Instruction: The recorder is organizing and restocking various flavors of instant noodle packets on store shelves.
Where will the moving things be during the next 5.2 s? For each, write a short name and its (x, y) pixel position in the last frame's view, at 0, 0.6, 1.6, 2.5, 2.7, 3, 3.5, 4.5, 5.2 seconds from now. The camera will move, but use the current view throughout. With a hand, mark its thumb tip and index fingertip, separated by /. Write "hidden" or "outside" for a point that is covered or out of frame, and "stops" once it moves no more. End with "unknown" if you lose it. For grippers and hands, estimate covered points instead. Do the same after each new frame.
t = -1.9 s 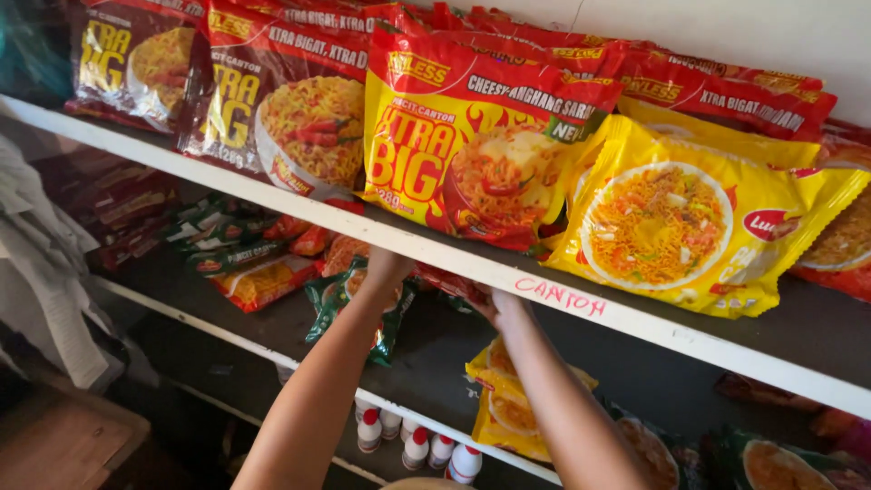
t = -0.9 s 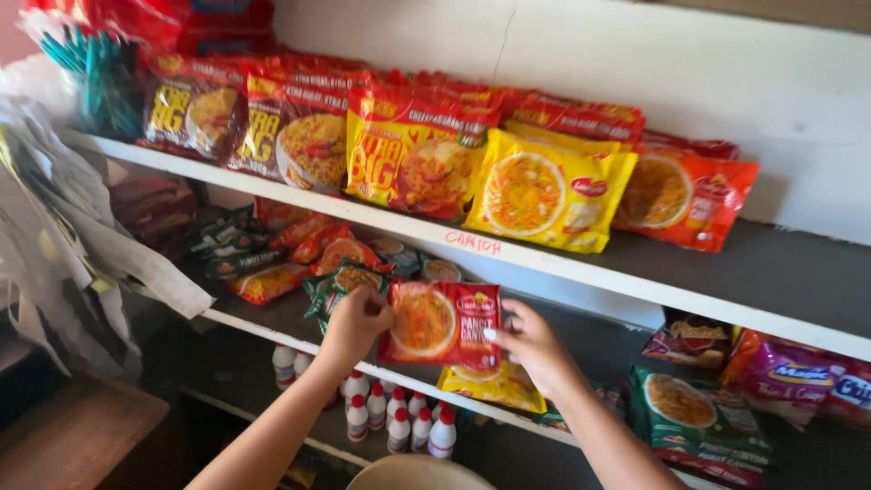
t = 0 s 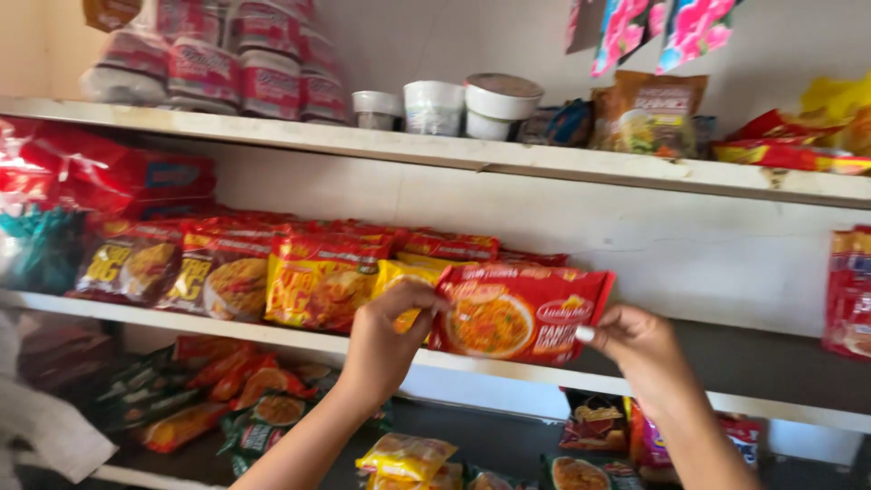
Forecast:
red Pancit Canton noodle packet: (521, 316) (556, 280) (539, 290) (530, 283) stops
orange Pancit Canton noodle packet: (269, 385) (269, 385) (269, 385) (269, 385) (269, 385) (269, 385) (283, 363) (289, 360) (304, 415)
left hand: (431, 314)/(443, 305) (526, 303)/(509, 267) (538, 308)/(531, 283) (253, 442)/(253, 401) (163, 420)/(161, 387) (152, 385)/(152, 364) (250, 373)/(250, 364) (257, 334)/(257, 328) (239, 421)/(234, 422)
right hand: (585, 332)/(590, 330) (608, 290)/(603, 287) (572, 303)/(581, 294) (317, 445)/(309, 434) (256, 436)/(256, 428) (282, 394)/(280, 389) (331, 375)/(341, 366) (348, 343)/(351, 341) (367, 396)/(364, 387)

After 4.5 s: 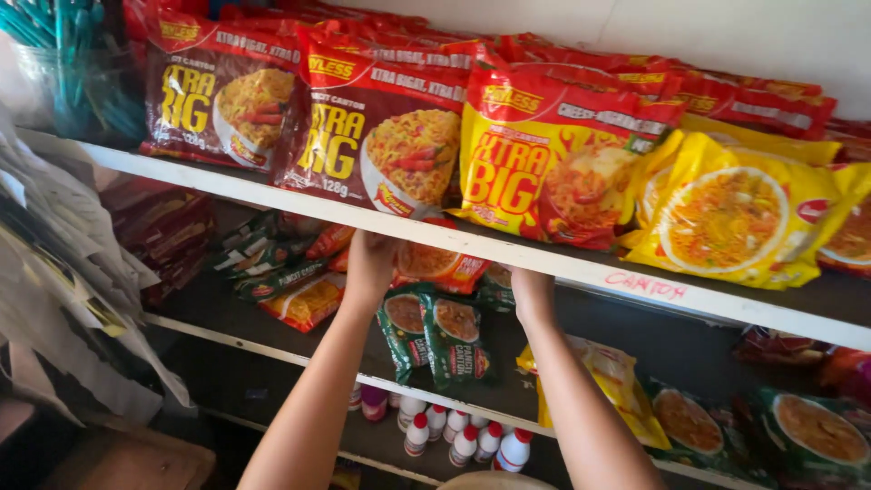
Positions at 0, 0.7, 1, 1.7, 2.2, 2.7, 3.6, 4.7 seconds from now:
orange Pancit Canton noodle packet: (438, 265) (547, 387) outside outside outside outside outside outside
left hand: (401, 233)/(399, 224) (447, 380)/(441, 382) (605, 471)/(582, 407) outside outside outside outside (845, 229)/(812, 210)
right hand: (511, 246)/(509, 241) (665, 382)/(660, 368) outside outside outside outside outside outside

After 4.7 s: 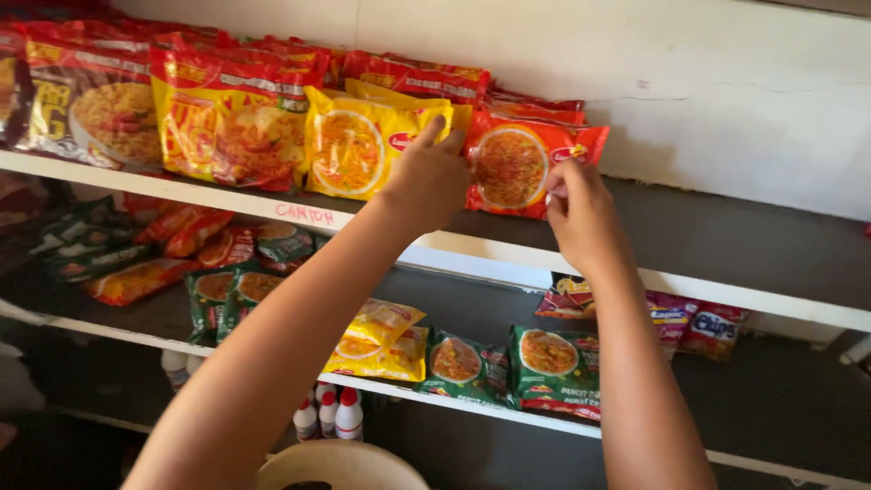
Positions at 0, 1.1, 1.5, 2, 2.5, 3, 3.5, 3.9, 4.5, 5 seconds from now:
orange Pancit Canton noodle packet: (139, 280) (139, 280) (139, 280) (139, 280) (134, 267) (144, 251) (164, 280) (177, 379) (442, 219) (554, 131)
left hand: (454, 188)/(446, 178) (405, 199)/(380, 140) (390, 282)/(376, 235) (162, 316)/(153, 285) (119, 294)/(98, 269) (102, 266)/(103, 260) (74, 253)/(91, 258) (172, 363)/(164, 281) (362, 262)/(359, 201) (446, 161)/(435, 156)
right hand: (554, 197)/(556, 179) (570, 189)/(572, 176) (587, 202)/(590, 187) (260, 298)/(240, 278) (186, 276)/(177, 262) (218, 269)/(224, 240) (229, 264)/(234, 263) (216, 329)/(206, 316) (493, 312)/(563, 220) (608, 159)/(628, 128)

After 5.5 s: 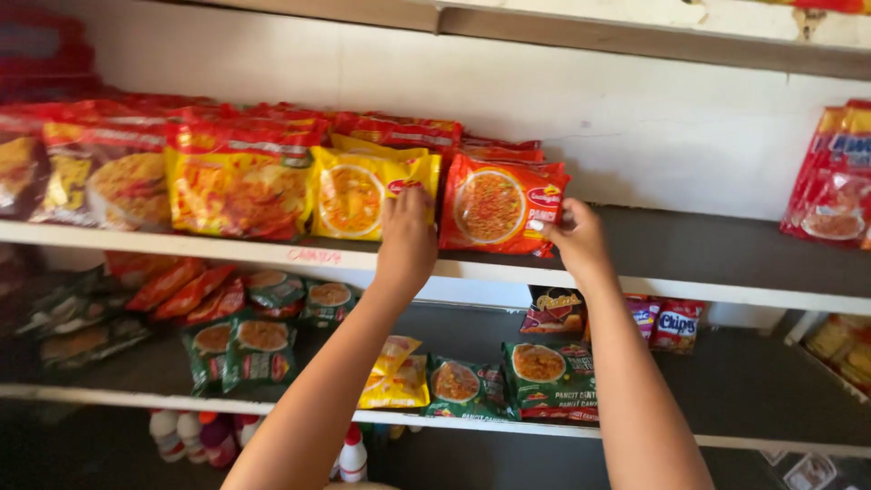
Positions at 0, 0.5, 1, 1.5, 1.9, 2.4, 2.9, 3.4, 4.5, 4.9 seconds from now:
orange Pancit Canton noodle packet: (193, 291) (193, 291) (193, 291) (193, 291) (193, 291) (193, 291) (184, 292) (190, 296) (269, 348) (419, 300)
left hand: (435, 228)/(432, 211) (469, 246)/(457, 209) (477, 256)/(465, 209) (412, 268)/(398, 241) (249, 357)/(242, 331) (116, 346)/(105, 330) (143, 341)/(144, 325) (168, 311)/(161, 295) (205, 360)/(196, 351) (317, 301)/(313, 287)
right hand: (540, 223)/(546, 208) (556, 208)/(572, 204) (538, 222)/(540, 209) (580, 210)/(582, 205) (390, 325)/(378, 308) (230, 320)/(223, 307) (231, 309)/(208, 301) (223, 283)/(229, 269) (327, 322)/(329, 300) (486, 283)/(491, 250)

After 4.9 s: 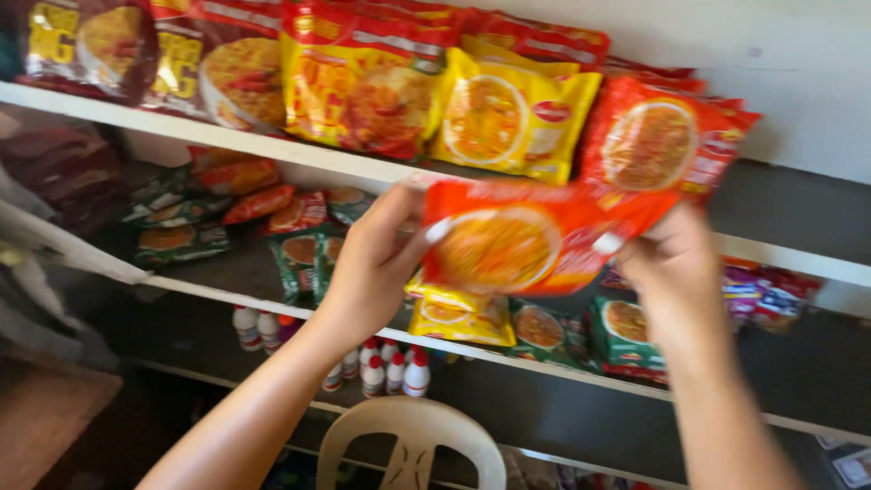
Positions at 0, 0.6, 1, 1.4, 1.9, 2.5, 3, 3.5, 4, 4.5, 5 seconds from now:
orange Pancit Canton noodle packet: (538, 241) (661, 165) (643, 161) (652, 171) stops
green Pancit Canton noodle packet: (631, 333) (631, 333) (631, 333) (631, 333) (631, 333) (629, 333) (629, 333) (632, 408) (789, 424) outside (798, 133)
left hand: (436, 228)/(433, 213) (577, 143)/(573, 130) (571, 143)/(557, 143) (544, 131)/(534, 132) (503, 284)/(510, 282) (590, 338)/(582, 321) (600, 358)/(594, 334) (582, 429)/(552, 386) (765, 438)/(772, 408) outside (766, 103)/(780, 97)
right hand: (606, 233)/(618, 199) (721, 167)/(740, 159) (698, 161)/(718, 164) (746, 173)/(787, 158) outside (710, 349)/(704, 333) (690, 356)/(681, 336) (729, 448)/(719, 421) outside outside outside

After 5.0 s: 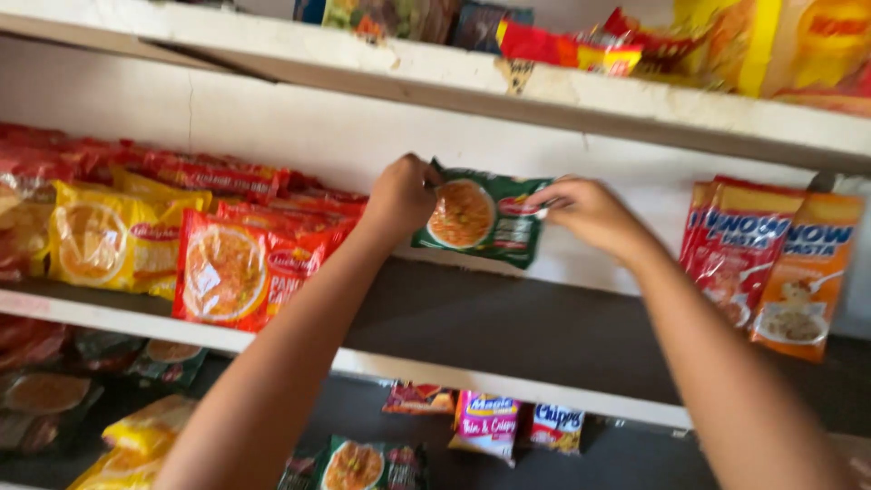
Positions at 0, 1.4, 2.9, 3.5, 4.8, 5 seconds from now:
green Pancit Canton noodle packet: (479, 215) (438, 236) (429, 232) stops
green Pancit Canton noodle packet: (370, 465) (370, 465) (370, 465) (370, 465) outside (470, 397)
left hand: (425, 189)/(440, 184) (414, 246)/(403, 227) (384, 375)/(382, 331) (318, 432)/(313, 435) (269, 468)/(267, 441) (298, 398)/(295, 382)
right hand: (544, 219)/(527, 206) (469, 247)/(469, 225) (546, 479)/(529, 453) (456, 447)/(451, 449) outside/(587, 489) unknown

